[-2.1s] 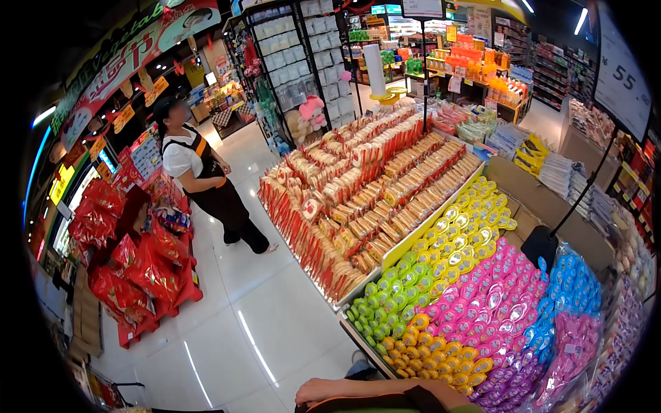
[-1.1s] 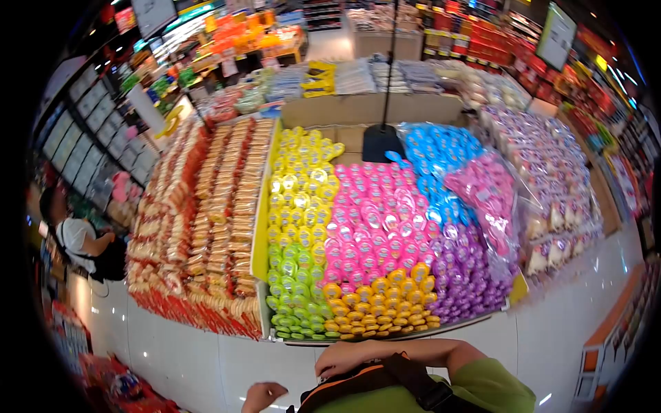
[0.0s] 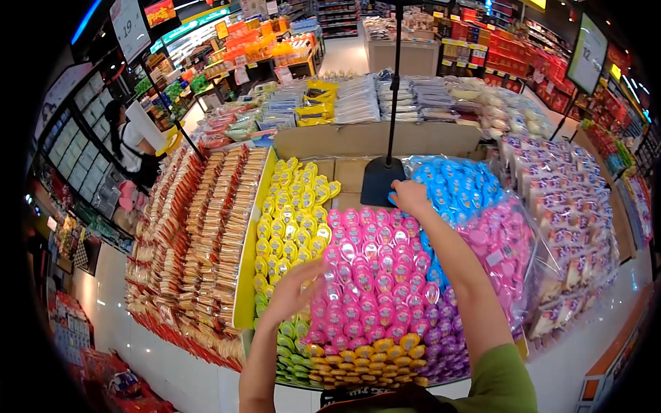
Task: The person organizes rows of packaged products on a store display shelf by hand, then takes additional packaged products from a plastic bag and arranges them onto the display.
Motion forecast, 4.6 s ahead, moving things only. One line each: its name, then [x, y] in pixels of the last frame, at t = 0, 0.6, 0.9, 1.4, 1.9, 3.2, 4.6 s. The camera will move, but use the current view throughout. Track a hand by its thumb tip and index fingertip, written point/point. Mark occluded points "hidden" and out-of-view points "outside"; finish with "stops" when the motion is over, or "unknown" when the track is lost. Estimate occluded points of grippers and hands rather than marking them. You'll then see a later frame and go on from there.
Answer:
yellow spoon-shaped candy pack: hidden hidden hidden [323, 185] [323, 185] [318, 182] [327, 167]
left hand: [322, 283]/[327, 267] [320, 196]/[315, 182] [319, 212]/[313, 192] [321, 215]/[320, 198] [321, 216]/[316, 196] [320, 200]/[312, 182] [319, 200]/[312, 187]
right hand: [392, 197]/[397, 189] [356, 186]/[361, 184] [332, 184]/[338, 182] [333, 185]/[334, 184] [330, 194]/[332, 191] [323, 175]/[322, 173] [339, 161]/[340, 155]

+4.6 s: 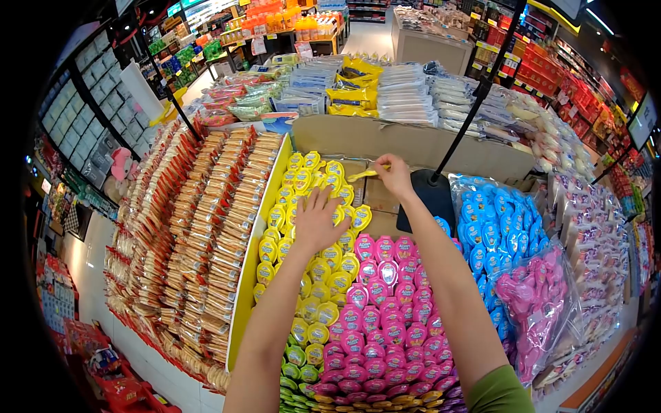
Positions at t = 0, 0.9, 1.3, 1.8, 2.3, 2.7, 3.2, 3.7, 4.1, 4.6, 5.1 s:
yellow spoon-shaped candy pack: [362, 176] [359, 189] stops
yellow spoon-shaped candy pack: [335, 170] [335, 170] [335, 170] [335, 170] [333, 172] [322, 174] [323, 162] [301, 163] [336, 150] [327, 159] [329, 172]
left hand: [347, 220]/[338, 199] [348, 221]/[338, 197] [357, 223]/[342, 191] [359, 223]/[349, 193] [319, 195]/[310, 179] [319, 203]/[311, 185] [318, 201]/[312, 187] [313, 173]/[313, 175] [316, 202]/[307, 189] stops
right hand: [375, 167]/[377, 159] [357, 188]/[357, 170] [376, 200]/[380, 191] [363, 177]/[361, 170] [338, 172]/[331, 167] [321, 181]/[324, 172] [335, 144]/[338, 143] [314, 162]/[317, 155] [345, 144]/[349, 134] [332, 153]/[333, 146] [327, 171]/[330, 164]

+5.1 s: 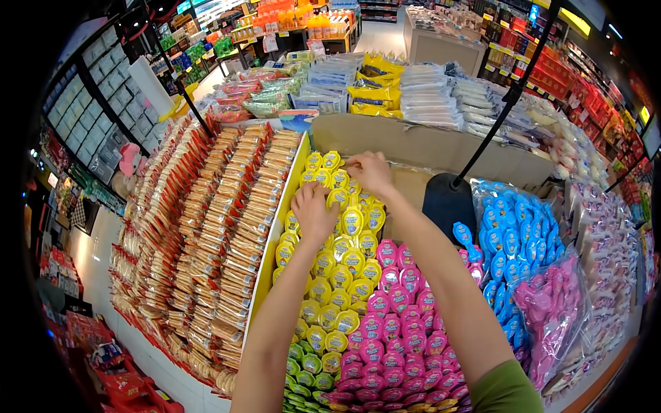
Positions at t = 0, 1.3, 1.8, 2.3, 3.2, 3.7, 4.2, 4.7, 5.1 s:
left hand: [335, 204]/[328, 192] [355, 227]/[348, 198] [361, 219]/[345, 193] [361, 217]/[345, 191] [362, 214]/[352, 188] [316, 209]/[304, 185] outside [316, 407]/[313, 393] [329, 387]/[327, 375]
right hand: [348, 173]/[351, 166] [360, 176]/[360, 164] [346, 171]/[345, 163] [353, 168]/[349, 163] [386, 185]/[385, 183] [409, 164]/[406, 162] [408, 336]/[404, 324] [351, 336]/[344, 321] [422, 389]/[423, 378]

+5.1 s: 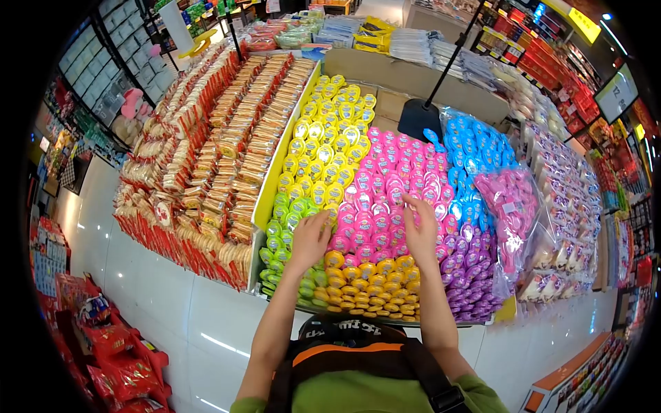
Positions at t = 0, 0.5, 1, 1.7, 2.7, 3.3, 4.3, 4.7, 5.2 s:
pink spoon-shaped candy pack: hidden [365, 201] [365, 201] hidden [366, 201] [367, 200] [364, 180] [364, 180] [368, 183]
left hand: [329, 231]/[328, 216] [346, 235]/[337, 228] [335, 223]/[333, 225] [324, 248]/[323, 245] [339, 242]/[334, 221] [353, 221]/[354, 212] [346, 203]/[342, 206] [347, 211]/[343, 207] [347, 212]/[344, 206]
right hand: [407, 210]/[406, 199] [443, 270]/[442, 263] [369, 245]/[370, 226] [341, 220]/[343, 214] [375, 199]/[368, 192] [375, 211]/[374, 204] [362, 195]/[370, 184] [362, 193]/[366, 182] [368, 179]/[371, 172]

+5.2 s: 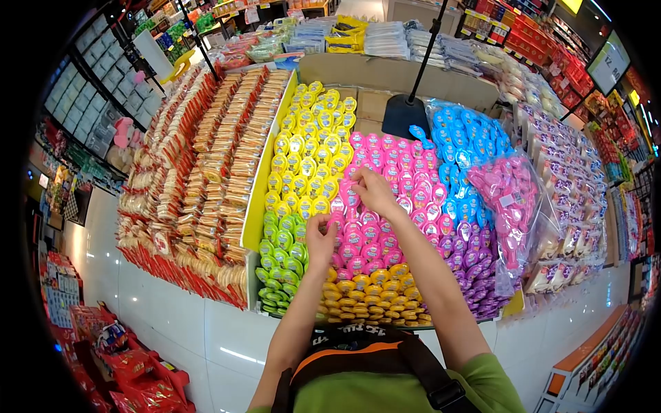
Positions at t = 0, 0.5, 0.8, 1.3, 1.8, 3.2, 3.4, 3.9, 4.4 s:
pink spoon-shaped candy pack: [351, 194] [347, 207] [347, 209] [347, 209] [348, 208] hidden hidden [348, 190] [348, 190]
pink spoon-shaped candy pack: hidden hidden hidden hidden [366, 192] [372, 177] [382, 191] [390, 170] [364, 177]
left hand: [335, 224]/[331, 219] [337, 223]/[331, 214] [343, 225]/[337, 209] [352, 227]/[347, 214] [352, 221]/[352, 216] [363, 208]/[361, 208] [363, 202]/[363, 198] [348, 222]/[344, 203] [355, 227]/[348, 206]
right hand: [352, 188]/[355, 180] [348, 199]/[352, 192] [352, 190]/[352, 179] [356, 196]/[354, 182] [369, 209]/[372, 204] [372, 190]/[374, 179] [385, 199]/[386, 178] [389, 172]/[390, 165] [362, 176]/[362, 167]

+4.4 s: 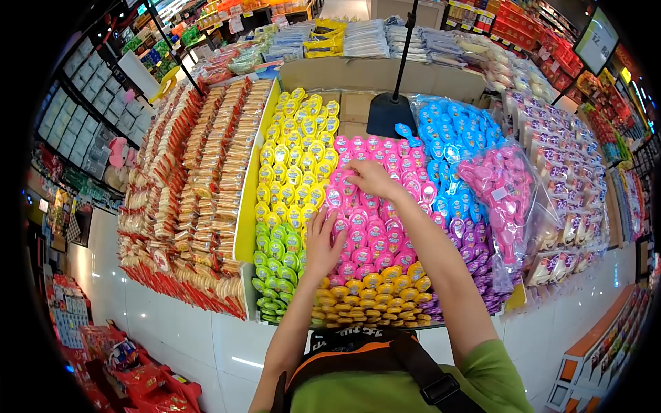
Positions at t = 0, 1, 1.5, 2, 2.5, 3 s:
pink spoon-shaped candy pack: [349, 182] [351, 200] stops
left hand: [344, 233]/[335, 213] [362, 232]/[357, 207] [339, 250]/[339, 234] [309, 300]/[310, 285] [361, 316]/[372, 305] [375, 333]/[374, 322]
right hand: [347, 181]/[347, 172] [376, 195]/[378, 189] [376, 231]/[377, 227] [465, 250]/[462, 241] [529, 279]/[539, 272] [538, 209]/[531, 212]

